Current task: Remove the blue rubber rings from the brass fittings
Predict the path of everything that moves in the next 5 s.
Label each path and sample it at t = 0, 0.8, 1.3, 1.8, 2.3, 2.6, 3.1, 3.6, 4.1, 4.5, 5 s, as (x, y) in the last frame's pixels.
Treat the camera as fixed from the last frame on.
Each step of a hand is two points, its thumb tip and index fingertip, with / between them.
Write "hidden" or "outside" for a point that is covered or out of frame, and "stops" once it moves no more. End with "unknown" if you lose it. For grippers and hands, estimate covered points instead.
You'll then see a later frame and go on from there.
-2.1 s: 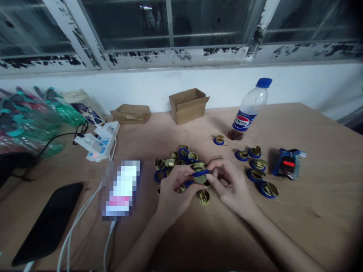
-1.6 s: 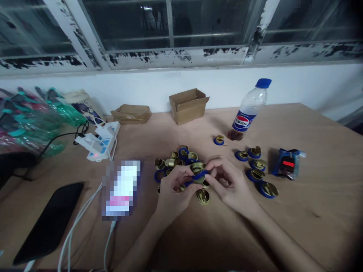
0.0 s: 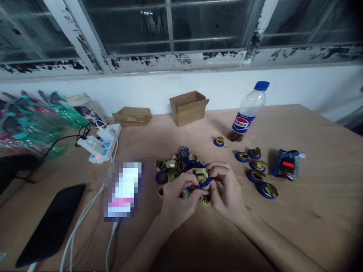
brass fitting: (201, 177) (201, 177) (201, 173) (192, 173) (185, 167) (197, 177) (200, 181) (200, 180) (202, 181) (203, 184) (204, 183)
blue rubber ring: (205, 183) (204, 185) (202, 180) (192, 185) (215, 162) (210, 171) stops
left hand: (203, 189)/(197, 187) (204, 187)/(198, 191) (202, 183)/(192, 178) (190, 169)/(181, 162) (192, 175)/(186, 160) (204, 183)/(196, 170) (196, 184)/(201, 173) (194, 183)/(201, 173) (196, 184)/(203, 173) (199, 186)/(207, 175) (201, 186)/(207, 176)
right hand: (211, 181)/(210, 178) (211, 184)/(211, 181) (209, 181)/(208, 177) (202, 187)/(197, 181) (219, 161)/(220, 160) (217, 163)/(217, 163) (205, 187)/(204, 189) (205, 187)/(205, 187) (206, 186)/(208, 186) (207, 189)/(219, 193) (207, 187)/(220, 194)

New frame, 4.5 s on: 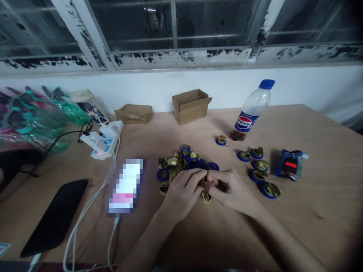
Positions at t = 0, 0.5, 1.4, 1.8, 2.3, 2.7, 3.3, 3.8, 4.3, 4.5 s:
brass fitting: (204, 181) (205, 181) (205, 181) (197, 171) (196, 175) (196, 184) (192, 216) stops
brass fitting: (259, 175) (259, 175) (259, 175) (259, 175) (259, 175) (258, 174) (258, 173) (212, 170) (202, 171) (200, 174)
blue rubber ring: (257, 178) (257, 178) (257, 178) hidden hidden hidden (256, 176) (210, 172) (199, 169) (199, 170)
left hand: (200, 183)/(209, 173) (202, 184)/(209, 174) (202, 181)/(208, 173) (201, 177)/(195, 165) (201, 177)/(199, 163) (201, 182)/(200, 171) (198, 176)/(200, 174) (203, 179)/(204, 171) (197, 174)/(202, 172) (201, 178)/(205, 170)
right hand: (209, 187)/(220, 191) (208, 185)/(221, 192) (207, 181)/(226, 191) (218, 161)/(216, 165) (227, 153)/(214, 150) (235, 150)/(227, 153) (255, 171)/(263, 172) (219, 169)/(223, 174) (211, 187)/(202, 178) (211, 188)/(204, 182)

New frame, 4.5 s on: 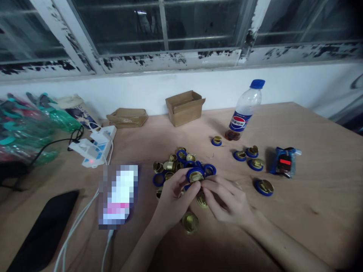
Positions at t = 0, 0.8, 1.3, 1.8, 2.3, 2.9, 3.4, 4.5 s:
brass fitting: (196, 178) (200, 185) (199, 184) (200, 184) (198, 183) (199, 184) (200, 187) (196, 180)
blue rubber ring: (195, 174) (198, 176) (196, 176) (198, 178) (196, 176) (197, 177) (198, 181) (195, 174)
left hand: (197, 182)/(201, 174) (208, 196)/(205, 173) (203, 192)/(202, 171) (201, 190)/(202, 172) (199, 189)/(199, 171) (198, 190)/(200, 173) (200, 194)/(201, 175) (201, 188)/(187, 177)
right hand: (208, 192)/(200, 187) (206, 183)/(204, 174) (206, 183)/(203, 174) (206, 182)/(204, 175) (205, 182)/(200, 173) (206, 181)/(203, 176) (208, 184)/(202, 182) (202, 185)/(204, 174)

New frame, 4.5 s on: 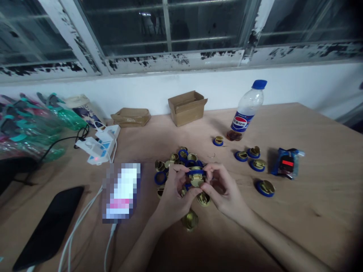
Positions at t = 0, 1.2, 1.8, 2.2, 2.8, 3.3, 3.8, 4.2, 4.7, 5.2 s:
brass fitting: (196, 178) (197, 175) (200, 174) (195, 177) (185, 170) (195, 180) (200, 181) stops
blue rubber ring: (196, 173) (198, 178) (203, 181) (198, 190) (203, 167) (201, 165) stops
left hand: (201, 186)/(188, 175) (202, 186)/(189, 178) (202, 185)/(195, 183) (190, 170)/(187, 174) (194, 178)/(179, 165) (197, 188)/(198, 169) (193, 188)/(202, 170) (194, 189)/(204, 171) (193, 189)/(202, 171) (194, 191)/(206, 173)
right hand: (203, 183)/(204, 173) (203, 183)/(207, 178) (210, 180)/(212, 182) (206, 186)/(206, 186) (212, 165)/(218, 163) (204, 187)/(203, 187) (202, 191)/(206, 191) (204, 191)/(208, 189) (204, 189)/(208, 192) (206, 190)/(214, 195)

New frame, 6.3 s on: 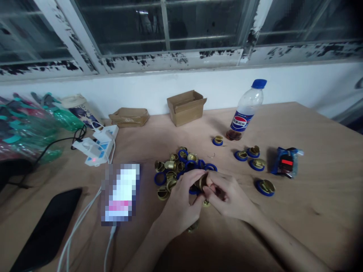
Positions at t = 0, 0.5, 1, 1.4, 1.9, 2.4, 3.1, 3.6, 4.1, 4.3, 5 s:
brass fitting: (202, 182) (204, 182) (186, 173) (187, 175) (192, 183) hidden hidden hidden hidden hidden hidden
brass fitting with blue ring: (241, 156) (241, 156) (241, 156) (241, 156) (239, 154) (234, 159) (199, 172) (200, 176) (201, 180) stops
left hand: (198, 192)/(204, 173) (204, 191)/(204, 172) (192, 175)/(185, 164) (192, 175)/(189, 162) (200, 184)/(198, 174) (203, 186)/(199, 176) (196, 180)/(198, 175) (196, 181)/(198, 175) (200, 183)/(199, 178) (201, 184)/(199, 179) (200, 183)/(202, 182)
right hand: (207, 188)/(216, 196) (209, 181)/(218, 192) (217, 163)/(210, 153) (217, 161)/(210, 148) (240, 160)/(234, 148) (239, 155)/(235, 158) (211, 183)/(202, 179) (209, 186)/(210, 176) (211, 175)/(204, 171) (207, 178)/(203, 172) (207, 178)/(203, 175)

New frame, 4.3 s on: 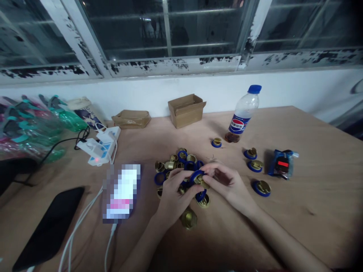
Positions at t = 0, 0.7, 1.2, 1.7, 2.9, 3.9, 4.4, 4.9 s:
left hand: (199, 183)/(197, 179) (199, 183)/(200, 181) (201, 185)/(202, 181) (200, 183)/(199, 180) (191, 181)/(193, 178) (190, 184)/(194, 178) (193, 181)/(189, 173) (196, 182)/(187, 175)
right hand: (205, 177)/(202, 172) (205, 178)/(202, 174) (206, 179)/(204, 177) (205, 179)/(204, 178) (207, 180)/(206, 173) (203, 187)/(206, 179) (202, 183)/(206, 177) (202, 183)/(204, 174)

